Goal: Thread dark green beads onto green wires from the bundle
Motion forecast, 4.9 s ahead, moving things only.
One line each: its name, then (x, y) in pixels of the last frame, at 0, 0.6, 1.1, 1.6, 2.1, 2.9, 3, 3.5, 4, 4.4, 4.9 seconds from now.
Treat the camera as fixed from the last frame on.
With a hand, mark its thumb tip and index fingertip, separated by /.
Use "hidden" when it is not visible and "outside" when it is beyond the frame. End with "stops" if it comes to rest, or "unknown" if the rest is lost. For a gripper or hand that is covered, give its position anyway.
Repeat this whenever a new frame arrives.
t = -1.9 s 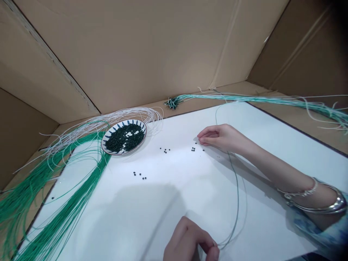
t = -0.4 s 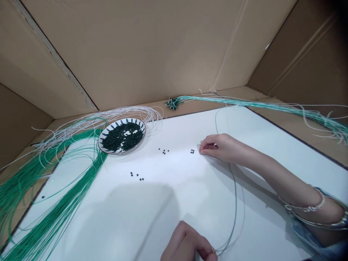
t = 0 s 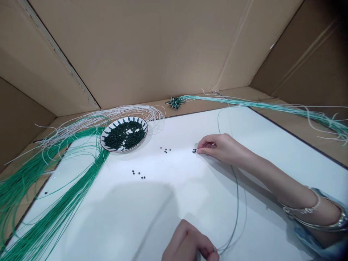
green and white wire pair: hidden (234, 192) (227, 217) (234, 199) outside (315, 255) (301, 240) (276, 220) hidden hidden (277, 215)
single dark green bead: (197, 151) (147, 148) hidden hidden hidden hidden hidden hidden hidden hidden hidden
right hand: (198, 150)/(199, 153) (151, 148)/(149, 150) (119, 140)/(119, 137) (200, 243)/(200, 245) unknown

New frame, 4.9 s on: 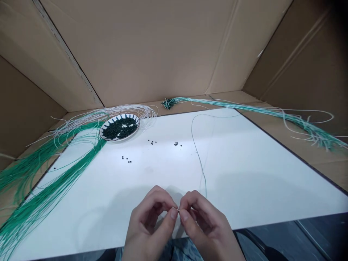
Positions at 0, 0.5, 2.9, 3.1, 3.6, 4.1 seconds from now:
green and white wire pair: (204, 178) (208, 185) hidden (199, 171) (181, 170) (171, 173)
three dark green beads: (125, 158) (125, 158) (138, 166) (152, 180) (156, 191) (149, 194)
left hand: (180, 203)/(177, 217) (187, 216)/(185, 227) (138, 167)/(139, 171) (152, 179)/(152, 184) (157, 188)/(155, 191) (151, 193)/(148, 194)
right hand: (173, 209)/(184, 219) (182, 213)/(190, 230) unknown

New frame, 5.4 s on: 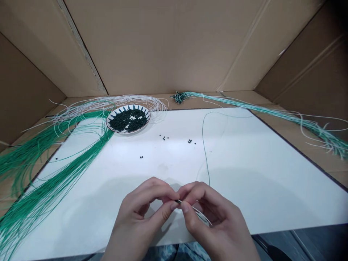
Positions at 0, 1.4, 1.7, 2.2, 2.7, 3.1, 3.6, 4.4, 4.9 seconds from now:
green and white wire pair: (209, 175) (208, 173) (208, 175) (212, 175) (214, 176) (213, 176) (216, 178) (209, 176) (209, 178)
three dark green beads: (177, 201) (175, 193) (175, 193) (179, 194) (180, 196) (182, 200) (185, 208) (182, 204) (181, 207)
left hand: (179, 199)/(178, 206) (182, 189)/(175, 186) (180, 190)/(175, 189) (179, 192)/(182, 195) (178, 193)/(183, 199) (186, 196)/(186, 200) (185, 205)/(189, 206) (177, 196)/(172, 195) (177, 205)/(174, 202)
right hand: (177, 202)/(187, 213) (186, 194)/(188, 213) (182, 196)/(189, 214) (185, 196)/(196, 214) (184, 200)/(198, 217) (181, 203)/(202, 216) (190, 204)/(194, 219) (187, 204)/(197, 223) (176, 215)/(196, 225)

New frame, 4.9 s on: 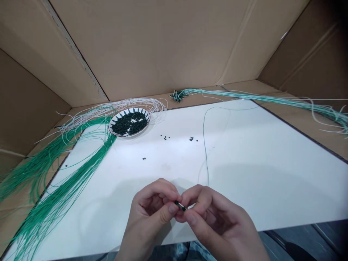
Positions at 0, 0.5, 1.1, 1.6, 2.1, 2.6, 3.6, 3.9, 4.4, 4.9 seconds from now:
green and white wire pair: (208, 175) (210, 177) (210, 179) (212, 182) (215, 181) (218, 178) (243, 184) (247, 185) (217, 174) (203, 169)
three dark green beads: (181, 206) (181, 209) (182, 213) (182, 222) (182, 214) hidden hidden hidden hidden hidden
two dark green beads: (144, 158) (144, 158) (144, 158) (144, 158) (144, 158) (144, 158) (143, 159) (154, 162) (173, 194) (166, 192)
left hand: (177, 204)/(173, 201) (178, 205)/(179, 206) (178, 207)/(180, 210) (182, 218)/(177, 202) (181, 213)/(180, 200) (175, 199)/(174, 215) (148, 156)/(145, 154) (155, 160)/(154, 161) (176, 192)/(170, 186) (171, 192)/(164, 191)
right hand: (176, 214)/(197, 223) (177, 219)/(199, 224) (178, 220)/(199, 231) (184, 221)/(192, 232) (178, 215)/(186, 225) (178, 207)/(182, 213) (199, 192)/(203, 201) (201, 195)/(199, 199) (182, 191)/(185, 203) (173, 194)/(181, 205)

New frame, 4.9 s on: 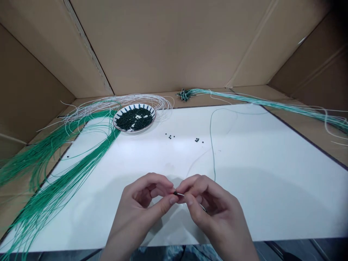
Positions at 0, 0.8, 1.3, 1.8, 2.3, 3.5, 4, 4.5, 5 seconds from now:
green and white wire pair: (215, 173) (204, 171) (206, 171) (207, 173) (208, 175) hidden outside hidden hidden
two dark green beads: (176, 194) (167, 201) (169, 202) (171, 204) (172, 206) hidden hidden hidden hidden
left hand: (178, 193)/(171, 191) (176, 201)/(165, 195) (180, 203)/(167, 198) (176, 203)/(169, 201) (174, 205)/(171, 205) unknown
right hand: (181, 196)/(189, 208) (178, 201)/(180, 221) (179, 204)/(182, 224) (183, 206)/(183, 225) (180, 211)/(189, 229) unknown

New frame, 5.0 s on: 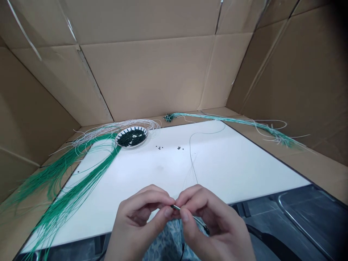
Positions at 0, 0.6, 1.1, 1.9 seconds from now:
two dark green beads: (172, 206) (174, 208) (177, 206) (180, 203)
right hand: (181, 207)/(183, 225) (179, 209)/(186, 219) (176, 206)/(186, 216) (181, 203)/(183, 215)

